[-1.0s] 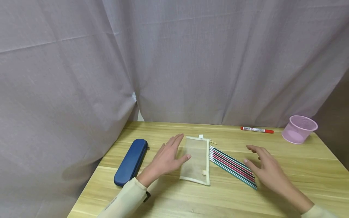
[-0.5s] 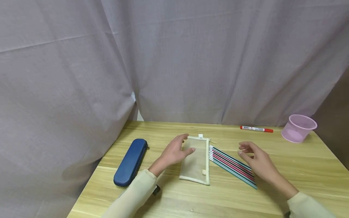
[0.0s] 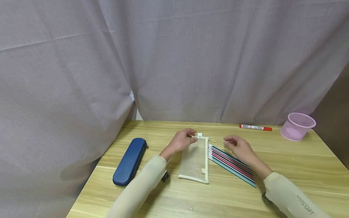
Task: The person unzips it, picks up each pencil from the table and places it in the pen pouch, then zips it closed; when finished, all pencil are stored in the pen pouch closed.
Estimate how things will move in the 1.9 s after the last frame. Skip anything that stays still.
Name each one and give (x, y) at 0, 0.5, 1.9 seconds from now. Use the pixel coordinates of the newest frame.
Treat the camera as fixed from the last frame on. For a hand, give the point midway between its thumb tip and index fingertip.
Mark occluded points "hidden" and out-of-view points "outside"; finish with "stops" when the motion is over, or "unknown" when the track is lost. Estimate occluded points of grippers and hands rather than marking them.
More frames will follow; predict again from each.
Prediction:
left hand: (202, 135) (210, 134) (209, 131)
right hand: (229, 140) (219, 138) (216, 136)

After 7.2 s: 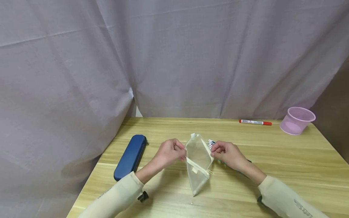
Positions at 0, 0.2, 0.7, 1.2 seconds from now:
translucent mesh zip pouch: (198, 164) (198, 165) (195, 172) (193, 173)
left hand: (191, 151) (193, 153) (200, 156) (201, 157)
right hand: (217, 152) (214, 153) (220, 146) (233, 141)

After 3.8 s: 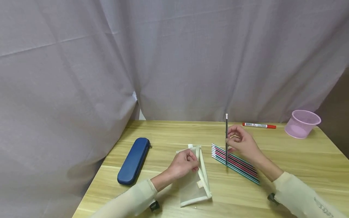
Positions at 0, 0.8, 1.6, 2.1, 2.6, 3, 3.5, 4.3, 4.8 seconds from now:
black striped pencil: (227, 141) (205, 160) (202, 162) (194, 171) (184, 181) stops
right hand: (230, 137) (210, 160) (207, 163) (207, 161) (226, 143) (235, 144) (236, 151) (238, 150) (240, 151)

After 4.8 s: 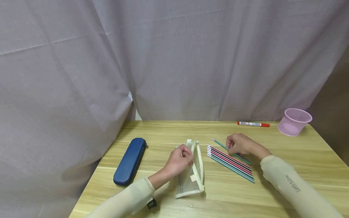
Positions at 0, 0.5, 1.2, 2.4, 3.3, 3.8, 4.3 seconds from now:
teal striped pencil: (232, 151) (231, 141) (216, 148) (199, 162) hidden hidden hidden
right hand: (235, 150) (234, 140) (221, 143) (204, 158) (228, 137) (228, 148) (228, 150)

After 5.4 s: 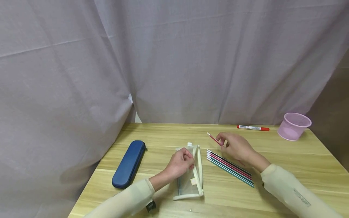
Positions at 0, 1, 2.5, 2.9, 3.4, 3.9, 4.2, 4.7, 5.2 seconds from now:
red striped pencil: (227, 150) (205, 159) hidden hidden hidden hidden hidden hidden hidden
black striped pencil: (229, 162) (229, 162) (229, 162) (229, 162) (229, 162) (232, 159) (232, 159) (225, 148) (210, 152)
right hand: (224, 144) (210, 156) (226, 144) (229, 152) (229, 155) (229, 156) (228, 156) (225, 143) (214, 145)

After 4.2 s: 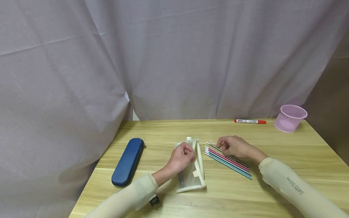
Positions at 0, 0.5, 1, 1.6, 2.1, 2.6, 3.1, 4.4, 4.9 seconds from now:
black striped pencil: (228, 154) (221, 144) (206, 149) (199, 155) hidden hidden hidden hidden hidden
right hand: (225, 151) (222, 138) (212, 141) (205, 152) (202, 155) (209, 144) (227, 141) (229, 152) (229, 152)

